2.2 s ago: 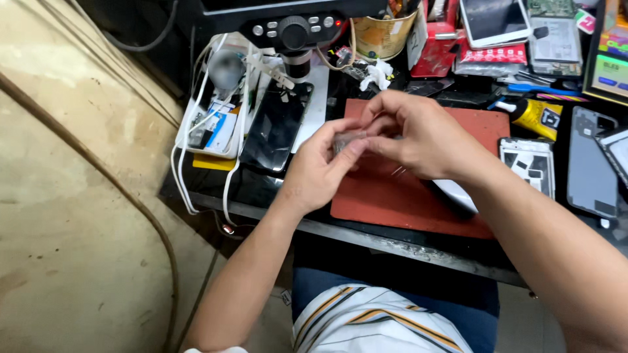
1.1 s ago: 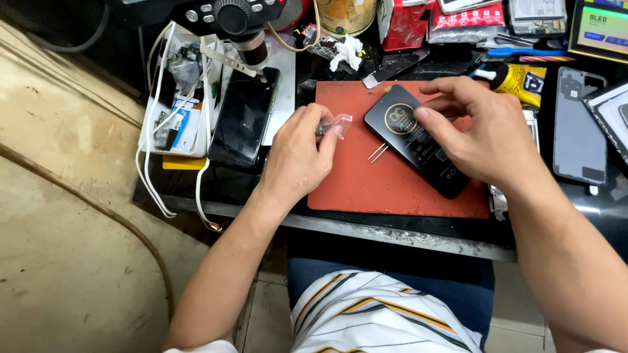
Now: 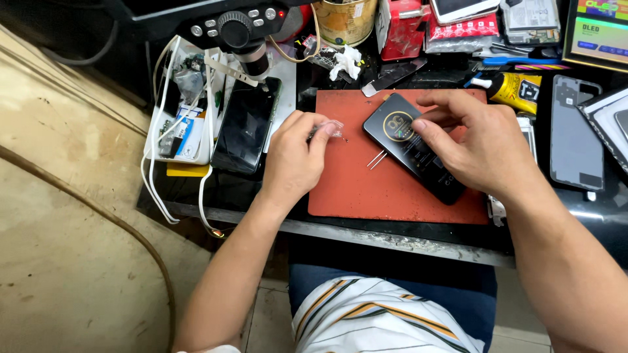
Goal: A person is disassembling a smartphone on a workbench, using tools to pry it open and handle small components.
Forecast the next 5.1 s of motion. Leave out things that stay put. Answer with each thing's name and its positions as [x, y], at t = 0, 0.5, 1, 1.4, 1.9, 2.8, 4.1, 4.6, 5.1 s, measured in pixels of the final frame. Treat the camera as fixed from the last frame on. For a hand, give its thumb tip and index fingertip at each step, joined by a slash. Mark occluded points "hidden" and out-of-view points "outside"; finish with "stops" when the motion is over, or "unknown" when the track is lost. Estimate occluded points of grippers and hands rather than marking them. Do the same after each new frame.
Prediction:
small clear plastic bag of screws: [329, 130] [314, 135] [311, 138] [308, 140] [308, 139] [308, 140] [314, 142] [334, 135] [319, 128]
black smartphone with open back: [415, 147] [385, 153] stops
left hand: [329, 125]/[334, 130] [317, 137]/[321, 131] [314, 140]/[317, 134] [310, 140]/[315, 134] [310, 141]/[316, 138] [310, 142]/[315, 138] [318, 139]/[317, 134] [333, 136]/[332, 134] [320, 133]/[323, 123]
right hand: [421, 126]/[417, 100] [392, 132]/[389, 120] [349, 141]/[353, 136] [350, 128]/[358, 123] [341, 125]/[347, 125] [345, 128]/[342, 126] [346, 132]/[358, 124] [394, 116]/[392, 119] [371, 118]/[372, 123]

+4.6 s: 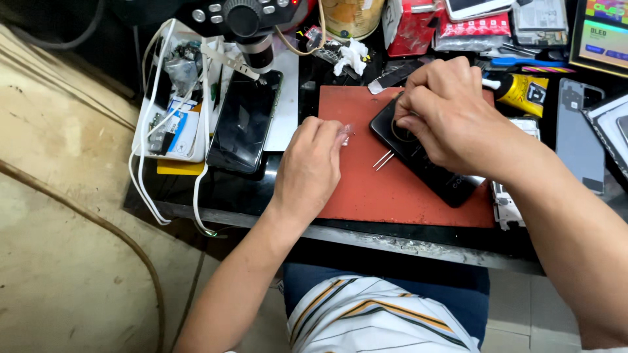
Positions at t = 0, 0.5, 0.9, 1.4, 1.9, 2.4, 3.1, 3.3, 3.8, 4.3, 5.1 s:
small clear plastic bag of screws: [343, 135] [330, 128] [334, 145] [334, 145] [341, 143] [323, 136] [309, 151] [318, 153] [338, 172] [366, 188] [190, 51]
black smartphone with open back: [424, 157] [424, 157] [424, 157] [424, 157] [424, 157] [424, 157] [433, 129] [442, 122] [432, 127] [437, 142] [437, 142]
left hand: [342, 136]/[341, 134] [332, 134]/[333, 122] [329, 142]/[341, 134] [329, 144]/[342, 132] [335, 144]/[344, 130] [322, 139]/[328, 128] [314, 145]/[320, 136] [319, 148]/[325, 143] [343, 160]/[337, 152] [362, 168]/[368, 166] [175, 43]/[181, 47]
right hand: [408, 116]/[406, 120] [391, 120]/[391, 125] [349, 134]/[351, 132] [348, 135]/[345, 137] [355, 135]/[351, 136] [381, 113]/[376, 106] [418, 163]/[432, 92] [426, 156]/[445, 88] [413, 162]/[428, 97] [381, 173]/[383, 174] [467, 191]/[462, 176]

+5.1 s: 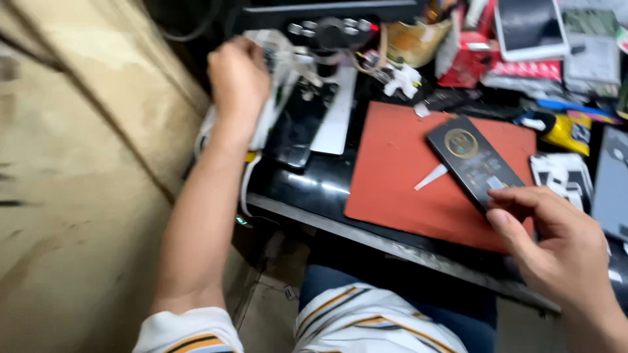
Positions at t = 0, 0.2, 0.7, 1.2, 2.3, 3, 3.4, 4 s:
black smartphone with open back: [477, 165] [510, 160] [539, 133] outside [459, 161] [348, 150] [311, 149] [249, 180]
left hand: [255, 49]/[259, 52] [272, 53]/[274, 45] [416, 117]/[420, 108] [467, 102]/[474, 99] [433, 169]/[431, 160] [342, 160]/[348, 141] [348, 152]/[353, 140] [331, 158]/[337, 154]
right hand: [495, 213]/[492, 199] [524, 213]/[527, 197] [497, 180]/[501, 141] outside/[578, 102] [510, 183]/[513, 185] [502, 180]/[501, 175] [496, 177]/[507, 175] [259, 71]/[264, 61]

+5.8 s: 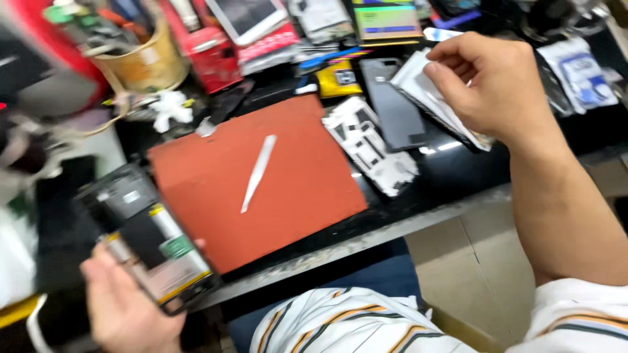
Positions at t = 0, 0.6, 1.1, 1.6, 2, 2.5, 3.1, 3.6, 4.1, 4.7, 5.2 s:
black smartphone with open back: [147, 240] [138, 229] [128, 218] [116, 257] [164, 171] [217, 118] [221, 126] [204, 118] [204, 118] [187, 113] [171, 104]
blade pry tool with dark handle: hidden [530, 81] [391, 106] [192, 187] [265, 120] [290, 127] [278, 139] [290, 140] [292, 141] [293, 140] [282, 132]
right hand: [432, 69]/[430, 64] [546, 89]/[543, 80] [400, 121]/[389, 94] [211, 191]/[173, 186] [272, 126]/[261, 106] [286, 135]/[282, 118] [276, 145]/[272, 134] [288, 141]/[278, 130] [287, 142]/[278, 134] [287, 146]/[287, 132] [293, 138]/[285, 138]

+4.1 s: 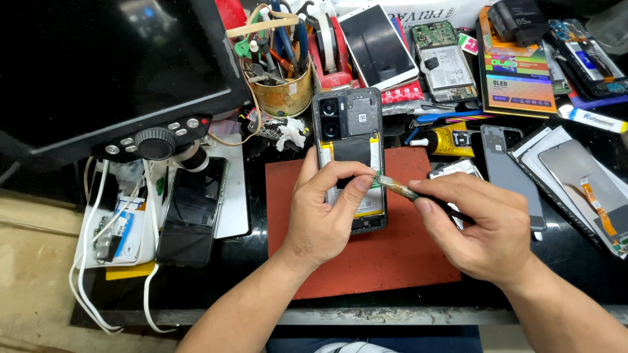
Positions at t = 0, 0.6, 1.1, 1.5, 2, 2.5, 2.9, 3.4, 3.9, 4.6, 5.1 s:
black smartphone with open back: [350, 159] [343, 153] [330, 142] [323, 134] [326, 133] [326, 133] [355, 158] stops
blade pry tool with dark handle: [426, 199] [428, 198] [418, 188] [405, 207] [386, 216] [391, 208] [423, 197] stops
left hand: [366, 177]/[373, 174] [340, 176]/[354, 144] [326, 180]/[331, 125] [320, 177]/[311, 115] [327, 175]/[318, 117] [332, 176]/[324, 119] [356, 181]/[365, 174] [360, 180]/[364, 179] stops
right hand: [420, 199]/[413, 188] [419, 202]/[424, 189] [426, 196]/[422, 195] [406, 210]/[402, 207] [388, 219]/[384, 212] [397, 214]/[393, 209] [422, 197]/[422, 189] [419, 199]/[419, 191] [423, 199]/[421, 196] [421, 201]/[418, 194] [420, 199]/[416, 200]

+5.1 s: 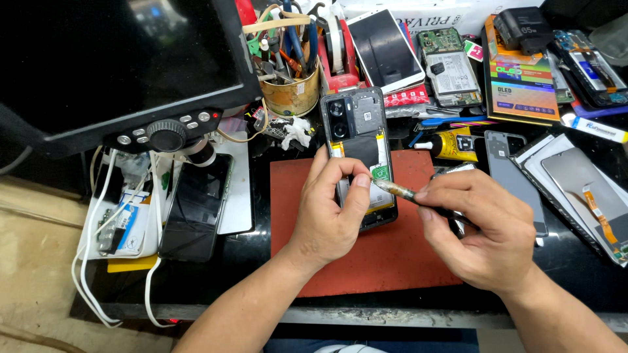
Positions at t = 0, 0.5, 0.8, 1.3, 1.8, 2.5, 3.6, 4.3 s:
black smartphone with open back: [358, 158] [356, 156] [333, 135] [330, 133] [338, 130] [341, 129] [348, 144] [368, 163]
blade pry tool with dark handle: [422, 199] [428, 201] [399, 210] [389, 214] [389, 217] [392, 216] [429, 183] [422, 197]
left hand: [363, 178]/[367, 181] [354, 177]/[368, 170] [327, 171]/[330, 120] [326, 173]/[327, 120] [337, 183]/[338, 126] [338, 183]/[342, 127] [357, 189]/[340, 114] [370, 177]/[372, 175]
right hand: [424, 199]/[420, 200] [426, 202]/[425, 195] [403, 215]/[398, 213] [394, 217]/[389, 213] [385, 226]/[377, 190] [389, 221]/[377, 190] [429, 191]/[418, 165] [415, 204]/[412, 186]

